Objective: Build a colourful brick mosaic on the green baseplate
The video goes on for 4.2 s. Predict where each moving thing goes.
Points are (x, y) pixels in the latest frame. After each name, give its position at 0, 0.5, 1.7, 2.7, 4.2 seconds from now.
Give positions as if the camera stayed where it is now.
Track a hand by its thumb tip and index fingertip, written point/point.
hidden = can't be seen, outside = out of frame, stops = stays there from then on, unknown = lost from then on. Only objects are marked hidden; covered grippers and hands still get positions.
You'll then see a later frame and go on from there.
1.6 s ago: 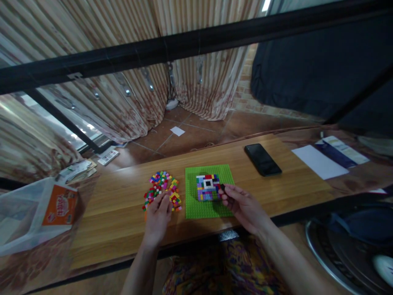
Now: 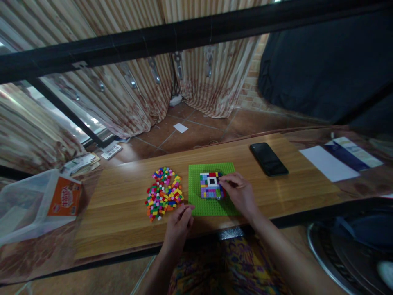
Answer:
handful of purple bricks: hidden hidden (199, 222) (229, 258) (214, 232)
left hand: (194, 207)/(195, 209) (195, 208)/(197, 210) (192, 207)/(205, 202) (233, 241)/(242, 250) (211, 216)/(223, 215)
right hand: (221, 181)/(219, 181) (220, 174)/(221, 170) (210, 220)/(204, 216) (230, 187)/(226, 183) (226, 185)/(227, 182)

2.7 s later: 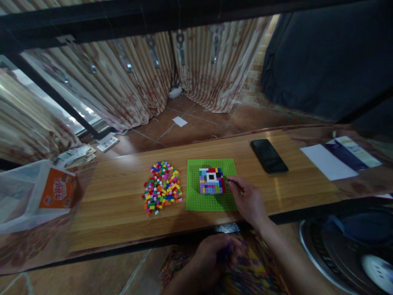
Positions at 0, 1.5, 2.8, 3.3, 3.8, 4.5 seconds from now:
handful of purple bricks: (226, 252) (211, 227) (210, 225) (221, 245) (220, 244) (208, 225)
small purple brick: hidden hidden (221, 190) (218, 178) (218, 176) hidden
left hand: (230, 237)/(239, 245) (209, 212)/(222, 211) (206, 206)/(220, 206) (222, 225)/(234, 229) (222, 225)/(235, 229) (200, 205)/(215, 201)
right hand: (229, 183)/(225, 179) (226, 180)/(226, 178) (225, 193)/(220, 192) (220, 180)/(218, 179) (218, 179)/(219, 175) (221, 215)/(212, 212)

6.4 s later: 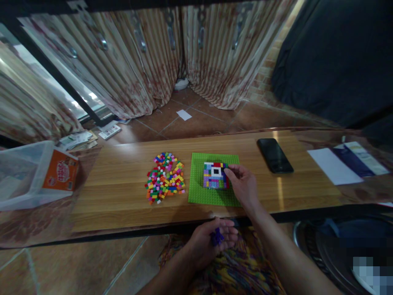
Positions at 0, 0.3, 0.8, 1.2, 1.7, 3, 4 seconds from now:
handful of purple bricks: (217, 237) (217, 236) (213, 228) (208, 219) (211, 221) (216, 239) (216, 238)
small purple brick: hidden hidden hidden hidden (222, 205) (226, 173) (226, 170)
left hand: (220, 218)/(233, 224) (222, 218)/(234, 223) (207, 207)/(223, 208) (200, 199)/(217, 197) (207, 201)/(222, 201) (222, 222)/(228, 233) (220, 218)/(229, 228)
right hand: (226, 169)/(226, 168) (224, 169)/(226, 167) (236, 186)/(231, 185) (218, 221)/(211, 216) (227, 207)/(221, 206) (229, 175)/(226, 172) (228, 168)/(224, 171)

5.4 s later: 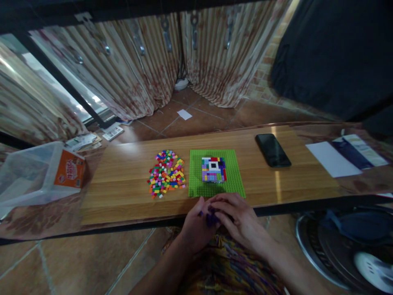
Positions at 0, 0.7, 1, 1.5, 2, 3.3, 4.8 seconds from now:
handful of purple bricks: (210, 218) (215, 224) (220, 233) (218, 232) (218, 231) (209, 214) (220, 236)
small purple brick: hidden hidden (225, 173) (219, 167) (219, 167) hidden hidden
left hand: (205, 196)/(221, 197) (210, 201)/(227, 206) (218, 210)/(235, 217) (215, 210)/(232, 216) (216, 208)/(233, 215) (207, 194)/(220, 196) (229, 225)/(236, 232)
right hand: (218, 214)/(209, 209) (225, 195)/(220, 196) (228, 175)/(225, 175) (221, 169)/(220, 168) (219, 168)/(221, 167) (224, 196)/(219, 197) (222, 168)/(223, 165)

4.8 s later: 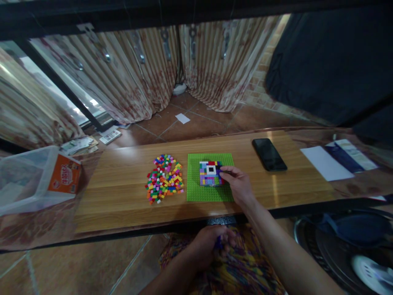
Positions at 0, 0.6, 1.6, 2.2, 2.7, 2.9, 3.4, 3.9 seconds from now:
handful of purple bricks: (219, 243) (205, 213) (206, 217) (205, 218) (205, 218) (206, 219) (204, 223) (205, 222)
left hand: (228, 231)/(235, 238) (195, 193)/(212, 195) (200, 196)/(217, 199) (202, 200)/(217, 201) (202, 200)/(217, 203) (203, 200)/(217, 203) (198, 201)/(215, 204) (200, 196)/(217, 197)
right hand: (220, 173)/(221, 170) (220, 200)/(215, 198) (227, 174)/(224, 175) (223, 172)/(222, 174) (221, 171)/(222, 170) (222, 172)/(223, 170) (226, 176)/(225, 176) (210, 213)/(203, 209)

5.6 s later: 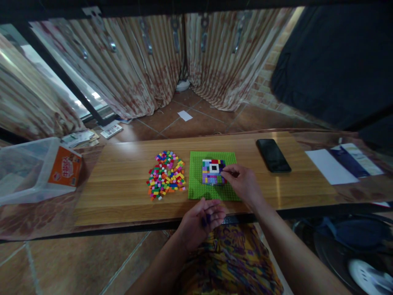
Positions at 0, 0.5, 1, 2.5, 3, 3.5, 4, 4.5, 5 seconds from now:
handful of purple bricks: (206, 220) (206, 220) (206, 215) (203, 218) (203, 217) (203, 217) (203, 218) (203, 218) (203, 213)
left hand: (204, 199)/(219, 203) (206, 198)/(220, 203) (196, 191)/(215, 193) (201, 195)/(215, 197) (201, 195)/(215, 198) (200, 195)/(215, 198) (201, 195)/(215, 198) (202, 195)/(215, 198) (194, 189)/(213, 190)
right hand: (222, 173)/(222, 174) (220, 172)/(226, 173) (228, 194)/(223, 194) (227, 176)/(225, 176) (227, 175)/(225, 174) (224, 176)/(225, 171) (225, 172)/(226, 171) (224, 172)/(225, 172) (226, 199)/(222, 197)

